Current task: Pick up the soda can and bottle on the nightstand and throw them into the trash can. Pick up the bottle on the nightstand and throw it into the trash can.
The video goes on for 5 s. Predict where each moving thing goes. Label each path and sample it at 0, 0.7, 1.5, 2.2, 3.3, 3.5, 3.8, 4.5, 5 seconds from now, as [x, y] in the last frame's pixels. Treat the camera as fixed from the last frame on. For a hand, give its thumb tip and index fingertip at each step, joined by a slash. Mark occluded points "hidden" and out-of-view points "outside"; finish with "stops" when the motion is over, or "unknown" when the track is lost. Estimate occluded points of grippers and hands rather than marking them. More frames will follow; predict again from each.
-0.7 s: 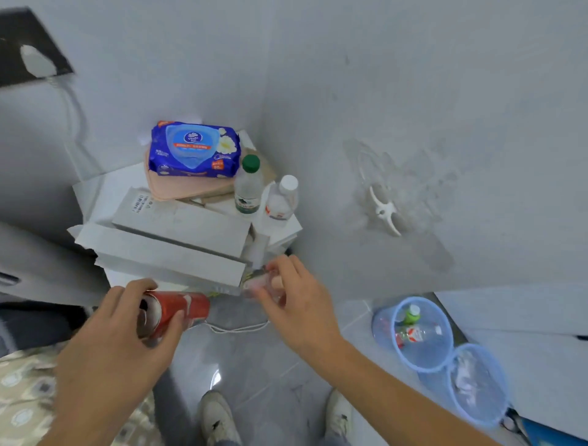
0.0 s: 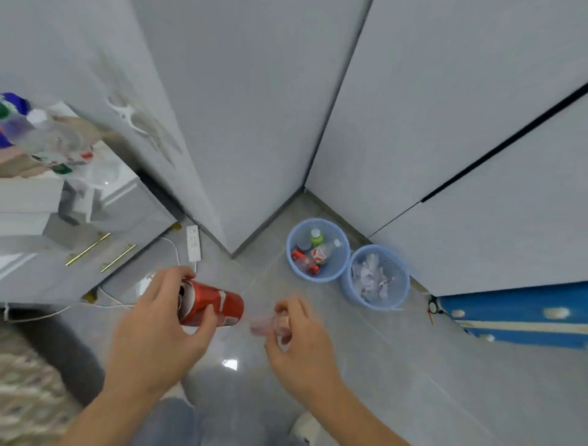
red soda can: [211, 305] [314, 245] [321, 271] stops
small pink bottle: [271, 326] [344, 257] [337, 251] hidden hidden hidden hidden hidden hidden
clear bottle with green cap: [32, 143] [32, 143] [32, 143] [32, 143] [29, 142] [45, 163] [87, 207] [308, 246] [309, 266]
clear bottle with white cap and red label: [62, 141] [62, 141] [62, 141] [62, 141] [75, 160] [101, 185] [159, 243] [344, 245] [320, 246]
left hand: [214, 317]/[198, 282] [326, 246]/[322, 228] [334, 251]/[327, 238] [45, 259]/[37, 257] [11, 125]/outside [28, 143]/[9, 136] [81, 186]/[54, 185] [321, 243]/[311, 242] [317, 264]/[310, 248]
right hand: [268, 337]/[272, 316] [350, 255]/[351, 249] [346, 249]/[343, 246] [100, 268]/[86, 273] [51, 151]/[61, 144] [81, 177]/[89, 170] [141, 238]/[151, 231] [353, 247]/[359, 241] [328, 248]/[330, 242]

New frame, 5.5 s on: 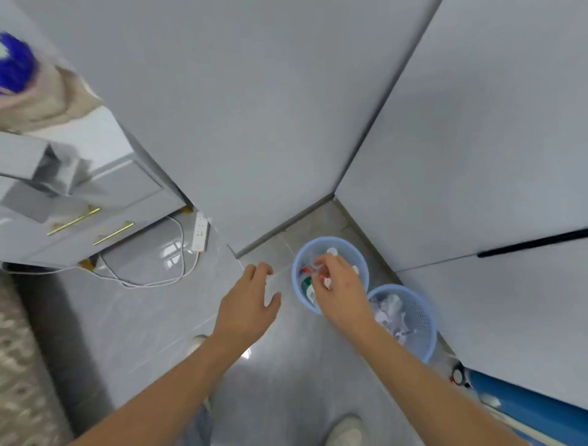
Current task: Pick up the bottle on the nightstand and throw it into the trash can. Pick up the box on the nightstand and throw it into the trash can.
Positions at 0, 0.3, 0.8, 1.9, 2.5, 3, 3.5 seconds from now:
long white box with power strip picture: [23, 198] [23, 198] [23, 198] [18, 263] [277, 378] [366, 337] [369, 343]
long white box with small label: [28, 156] [28, 156] [28, 156] [57, 205] [350, 369] [435, 365] [411, 339]
left hand: [281, 293]/[272, 275] [79, 302]/[65, 282] outside outside outside/[293, 388] [408, 374]/[411, 353] [380, 351]/[393, 340]
right hand: [318, 276]/[317, 271] [131, 280]/[123, 286] [1, 169]/outside [39, 241]/[44, 198] outside/[391, 401] [468, 393]/[465, 394] [428, 351]/[419, 360]

